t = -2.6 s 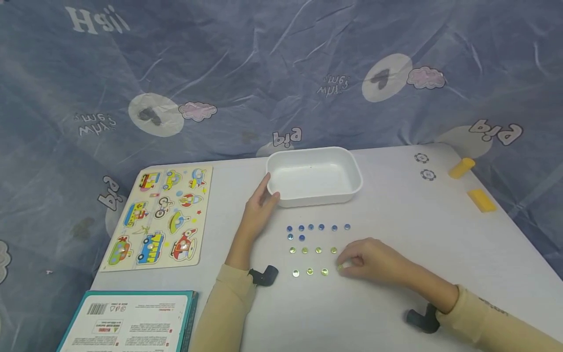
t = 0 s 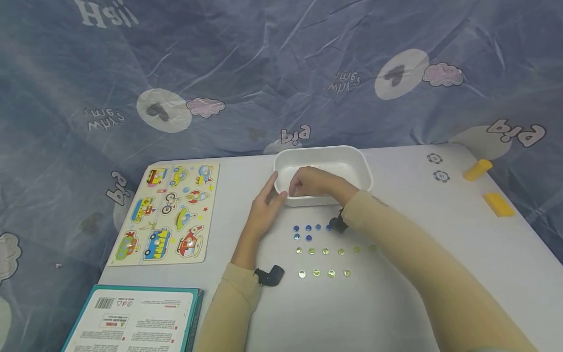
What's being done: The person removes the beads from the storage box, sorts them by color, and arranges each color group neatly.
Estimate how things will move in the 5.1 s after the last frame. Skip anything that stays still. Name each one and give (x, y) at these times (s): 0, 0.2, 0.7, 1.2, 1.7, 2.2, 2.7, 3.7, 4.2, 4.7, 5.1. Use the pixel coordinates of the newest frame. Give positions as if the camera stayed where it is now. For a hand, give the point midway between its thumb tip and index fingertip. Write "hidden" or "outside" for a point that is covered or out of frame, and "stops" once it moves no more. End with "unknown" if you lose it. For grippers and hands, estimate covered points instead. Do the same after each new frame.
blue glass bead: hidden hidden hidden (300, 183) (321, 210) (323, 234) stops
right hand: (299, 196) (301, 197) (302, 190) (306, 184) (327, 215) (329, 237) (326, 239) (326, 191) (310, 198) (296, 197) (296, 192)

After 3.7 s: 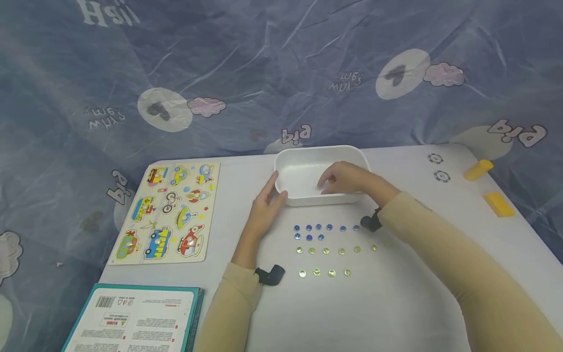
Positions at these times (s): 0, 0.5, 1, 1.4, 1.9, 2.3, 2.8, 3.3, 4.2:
yellow-green glass bead: hidden hidden hidden hidden (307, 185) (340, 232) (362, 269) stops
right hand: (327, 191) (311, 198) (297, 197) (297, 192) (313, 190) (348, 236) (368, 272) (368, 276) (344, 188)

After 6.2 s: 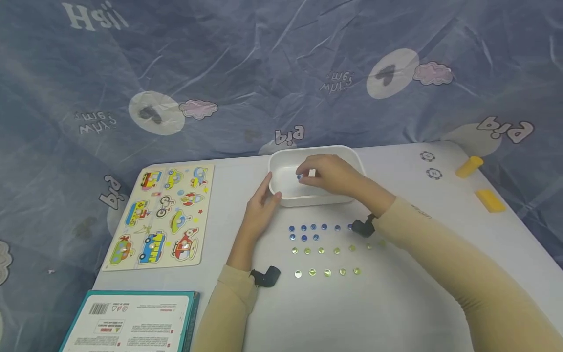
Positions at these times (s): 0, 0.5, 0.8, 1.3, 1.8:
blue glass bead: (300, 177) (337, 182) (335, 211) (329, 235) (329, 237)
right hand: (306, 179) (344, 186) (343, 216) (334, 240) (335, 240)

